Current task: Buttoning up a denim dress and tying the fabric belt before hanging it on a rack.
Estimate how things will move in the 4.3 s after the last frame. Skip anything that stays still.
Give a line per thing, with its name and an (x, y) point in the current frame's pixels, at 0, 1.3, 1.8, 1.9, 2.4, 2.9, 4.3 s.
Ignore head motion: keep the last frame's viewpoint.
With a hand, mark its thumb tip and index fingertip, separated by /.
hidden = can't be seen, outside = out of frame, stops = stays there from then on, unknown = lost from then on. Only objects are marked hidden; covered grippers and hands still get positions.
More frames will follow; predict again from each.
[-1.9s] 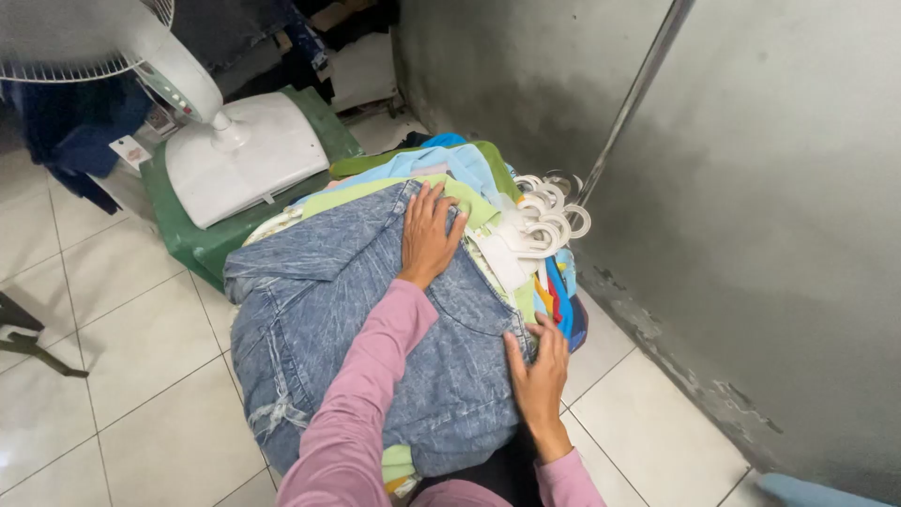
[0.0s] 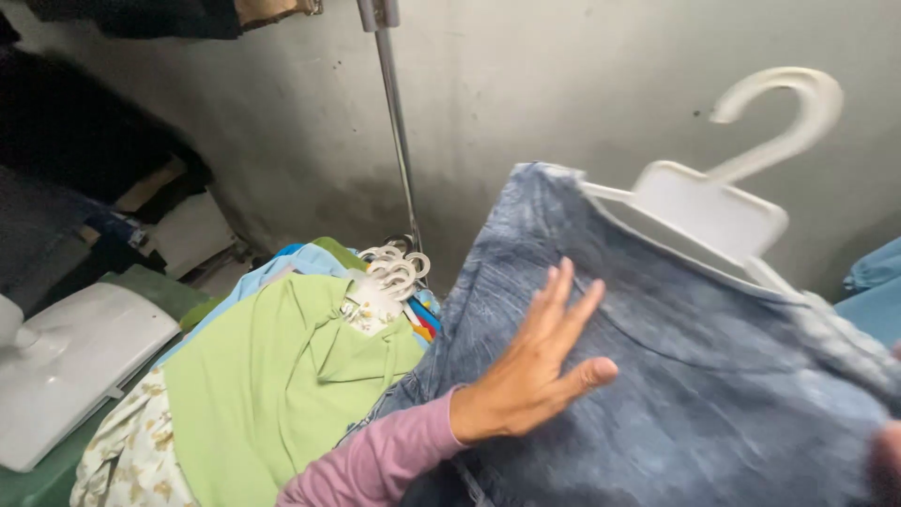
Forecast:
blue denim dress with ruffled collar: hidden hidden hidden hidden (795, 274) (780, 308) (749, 289)

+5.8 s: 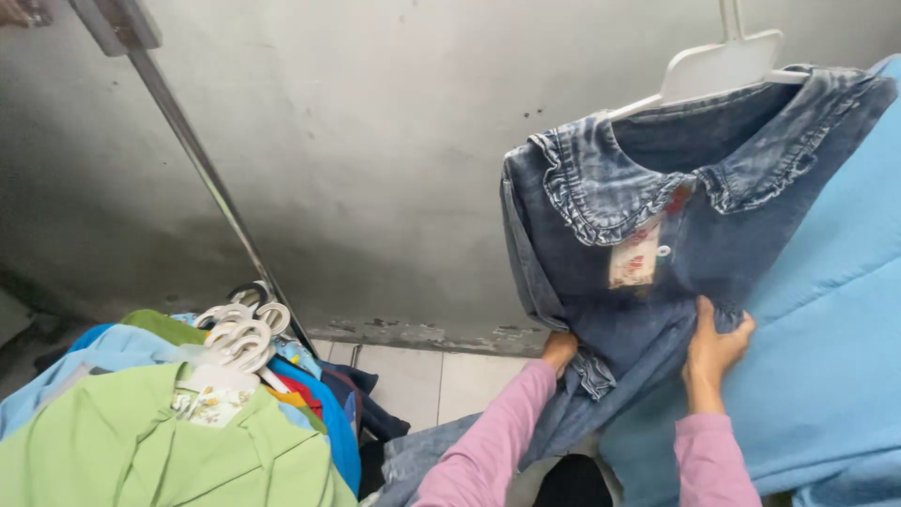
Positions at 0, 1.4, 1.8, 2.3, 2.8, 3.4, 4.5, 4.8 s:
blue denim dress with ruffled collar: (648, 275) (596, 296) (597, 311) (609, 300) (619, 301) (585, 301) (409, 288) (404, 289)
left hand: (575, 330)/(576, 327) (380, 343)/(370, 339) (513, 320)/(509, 302) (493, 296)/(498, 280) (555, 329)/(562, 322) (548, 312)/(553, 311) (336, 321)/(328, 288) (394, 369)/(330, 370)
right hand: (698, 301)/(727, 307) (666, 328)/(664, 320) (672, 343)/(675, 318) (749, 336)/(755, 312) (554, 264)/(603, 206) (601, 249)/(655, 202) (397, 373)/(414, 352) (448, 359)/(458, 352)

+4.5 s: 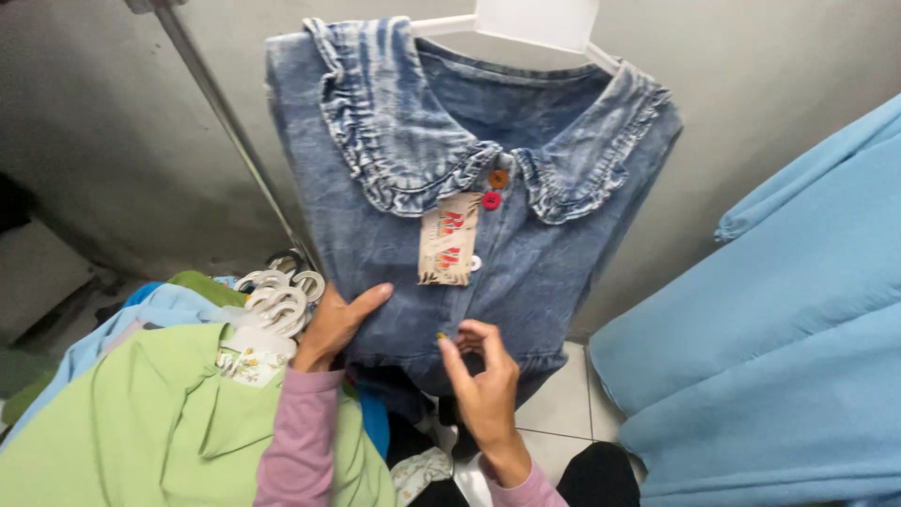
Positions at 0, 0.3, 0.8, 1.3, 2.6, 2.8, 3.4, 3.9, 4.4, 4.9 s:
blue denim dress with ruffled collar: (458, 261) (452, 262) (497, 256) (505, 251) (491, 258) (486, 254) (496, 250) (500, 252) (500, 254) (488, 250)
left hand: (383, 289)/(375, 255) (438, 339)/(377, 334) (519, 342)/(507, 320) (497, 330)/(499, 331) (547, 303)/(511, 291) (518, 272)/(497, 266) (508, 268)/(502, 268) (515, 273)/(516, 256) (507, 277)/(517, 254) (508, 276)/(519, 255)
right hand: (442, 344)/(459, 324) (490, 335)/(500, 329) (504, 343)/(513, 341) (517, 344)/(529, 321) (535, 352)/(537, 342) (528, 351)/(529, 343) (527, 350)/(530, 341) (530, 350)/(534, 341) (532, 330)/(536, 318) (524, 281)/(538, 259)

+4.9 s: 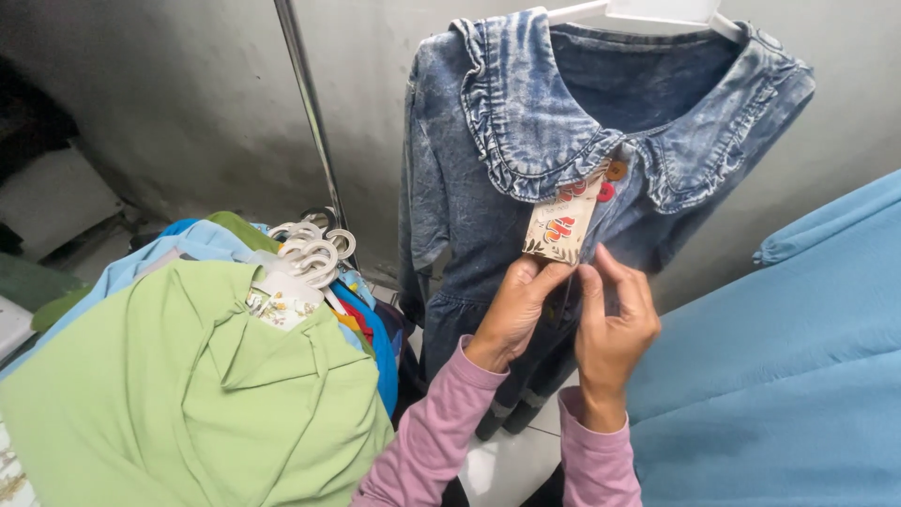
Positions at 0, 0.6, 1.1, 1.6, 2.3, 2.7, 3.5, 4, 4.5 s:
blue denim dress with ruffled collar: (549, 232) (552, 234) (553, 238) (546, 239) (558, 240) (560, 241) (543, 237) (578, 233) (591, 229)
left hand: (565, 261)/(577, 242) (581, 268)/(591, 258) (574, 263)/(578, 243) (573, 265)/(579, 257) (577, 276)/(580, 248) (579, 271)/(586, 255) (687, 261)/(694, 201) (622, 171)/(620, 161) (596, 158)/(592, 161)
right hand: (586, 267)/(603, 247) (594, 268)/(602, 261) (587, 273)/(607, 262) (591, 275)/(608, 260) (597, 286)/(606, 273) (595, 285)/(607, 270) (614, 287)/(618, 276) (605, 280)/(611, 268) (618, 171)/(637, 129)

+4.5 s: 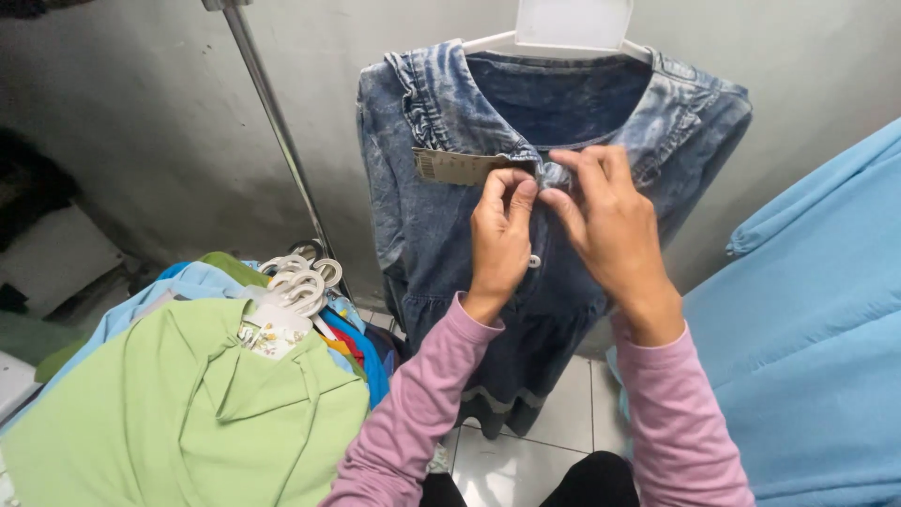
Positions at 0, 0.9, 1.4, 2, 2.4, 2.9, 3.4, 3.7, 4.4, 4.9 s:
blue denim dress with ruffled collar: (535, 246) (529, 245) (534, 248) (530, 251) (525, 245) (526, 254) (522, 260) (519, 262) (524, 262) (516, 263)
left hand: (534, 183)/(532, 185) (535, 186)/(533, 187) (532, 194)/(526, 193) (540, 202)/(538, 197) (539, 192)/(532, 187) (557, 179)/(551, 176) (570, 194)/(575, 185) (564, 187)/(571, 178) (566, 192)/(572, 182) (558, 187)/(569, 167)
right hand: (549, 193)/(558, 155) (548, 193)/(558, 177) (552, 196)/(558, 181) (555, 206)/(561, 181) (566, 195)/(566, 175) (575, 191)/(593, 171) (588, 203)/(599, 201) (573, 207)/(581, 200) (581, 209)/(592, 202) (581, 217)/(585, 208)

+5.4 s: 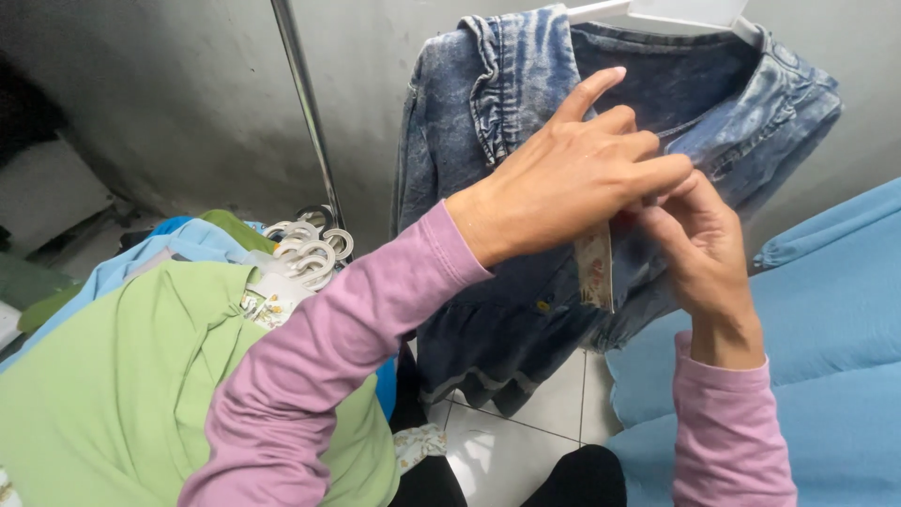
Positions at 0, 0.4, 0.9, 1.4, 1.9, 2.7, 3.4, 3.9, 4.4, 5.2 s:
blue denim dress with ruffled collar: (563, 253) (565, 250) (551, 241) (544, 241) (546, 247) (531, 246) (524, 246) (531, 244) (529, 242) (544, 245)
left hand: (642, 189)/(666, 176) (661, 185)/(668, 176) (664, 215)/(679, 195) (650, 230)/(640, 198) (631, 223)/(655, 199) (571, 298)/(550, 284) (521, 322)/(523, 338) (527, 332)/(529, 332) (535, 349)/(532, 360) (550, 350)/(539, 335)
right hand: (647, 209)/(652, 200) (639, 184)/(675, 193) (642, 219)/(666, 220) (600, 256)/(602, 239) (567, 284)/(582, 259) (571, 274)/(622, 248) (527, 348)/(535, 333) (544, 351)/(546, 335) (560, 311)/(595, 286) (574, 346)/(613, 328)

